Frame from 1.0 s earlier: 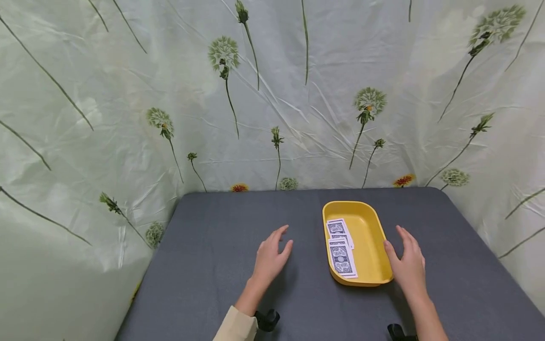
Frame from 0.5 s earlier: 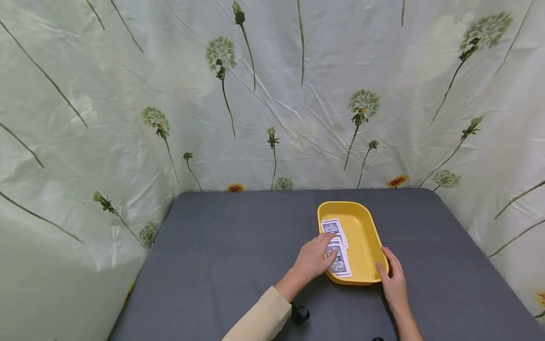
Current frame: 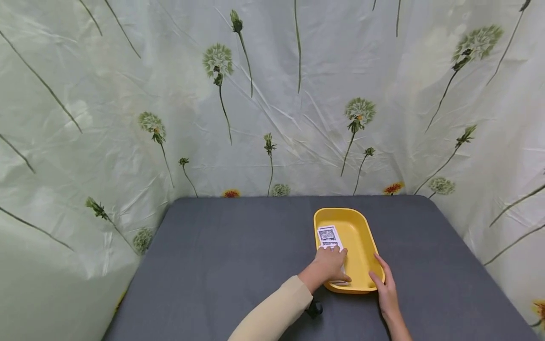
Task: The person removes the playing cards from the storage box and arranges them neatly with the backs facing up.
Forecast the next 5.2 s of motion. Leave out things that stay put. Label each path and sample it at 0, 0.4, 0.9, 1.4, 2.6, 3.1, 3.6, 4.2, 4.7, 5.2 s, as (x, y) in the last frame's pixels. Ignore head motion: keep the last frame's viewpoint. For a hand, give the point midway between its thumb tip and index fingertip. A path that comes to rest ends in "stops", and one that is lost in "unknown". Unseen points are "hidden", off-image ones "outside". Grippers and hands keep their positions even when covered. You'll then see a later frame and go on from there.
blue-backed playing card: (336, 268) (335, 267) (336, 262) (339, 263) (345, 266) (350, 264) (348, 249) (306, 231) (294, 255) (296, 255)
left hand: (347, 268) (341, 269) (342, 271) (341, 271) (349, 274) (358, 275) (354, 258) (311, 240) (298, 264) (301, 264)

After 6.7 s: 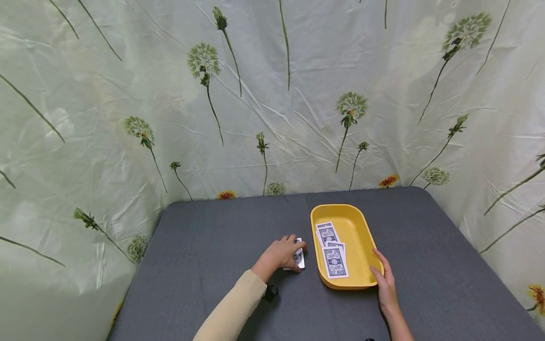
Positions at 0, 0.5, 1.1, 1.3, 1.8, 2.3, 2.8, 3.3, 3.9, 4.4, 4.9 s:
blue-backed playing card: (295, 254) (303, 234) (344, 239) (346, 251) (337, 261) (305, 233) (269, 248) (269, 256) stops
left hand: (302, 262) (308, 240) (350, 247) (353, 259) (344, 270) (313, 238) (272, 249) (273, 258) (287, 247) (342, 255) (343, 268)

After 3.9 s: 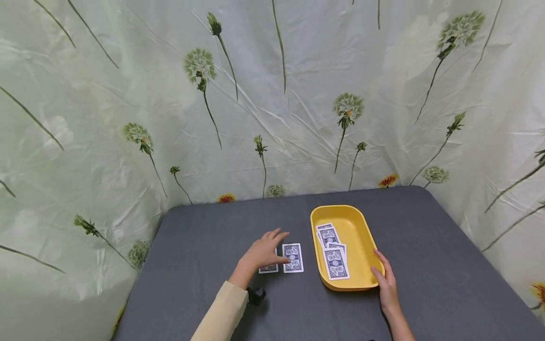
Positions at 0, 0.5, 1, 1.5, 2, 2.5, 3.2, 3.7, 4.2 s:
blue-backed playing card: (336, 264) (336, 264) (338, 265) (339, 263) (338, 263) (338, 263) (340, 263) (347, 261) (322, 239)
left hand: (287, 249) (342, 256) (344, 269) (344, 270) (342, 269) (341, 268) (345, 270) (355, 271) (329, 248)

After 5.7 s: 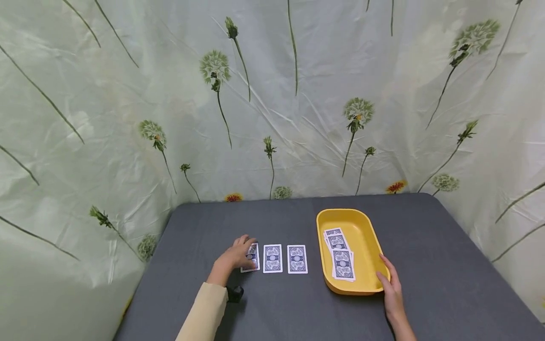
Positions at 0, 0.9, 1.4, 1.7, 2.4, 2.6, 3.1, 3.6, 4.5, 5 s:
left hand: (255, 253) (352, 265) (348, 273) (348, 272) (348, 271) (349, 273) (355, 279) (356, 281) (354, 279) (348, 275)

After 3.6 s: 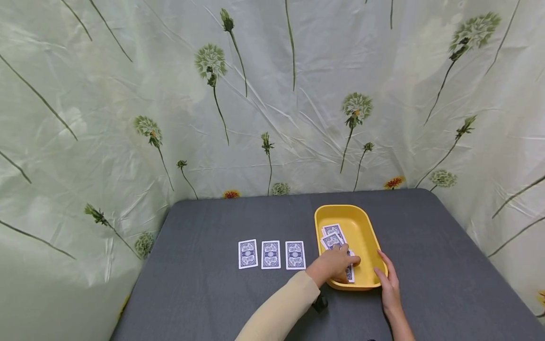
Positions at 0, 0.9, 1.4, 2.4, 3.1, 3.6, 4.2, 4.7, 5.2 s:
blue-backed playing card: (344, 266) (341, 266) (340, 265) (331, 248) (227, 255) stops
left hand: (354, 277) (352, 275) (346, 272) (338, 256) (230, 255) (229, 259) (283, 241) (338, 252) (351, 267)

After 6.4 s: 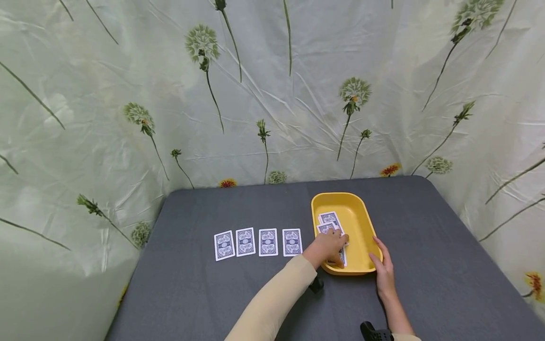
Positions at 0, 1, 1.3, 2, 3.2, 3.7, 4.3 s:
blue-backed playing card: (336, 251) (336, 249) (336, 247) (336, 246) (342, 246) (285, 229) (205, 248)
left hand: (346, 254) (344, 255) (341, 255) (340, 253) (349, 254) (292, 235) (205, 249)

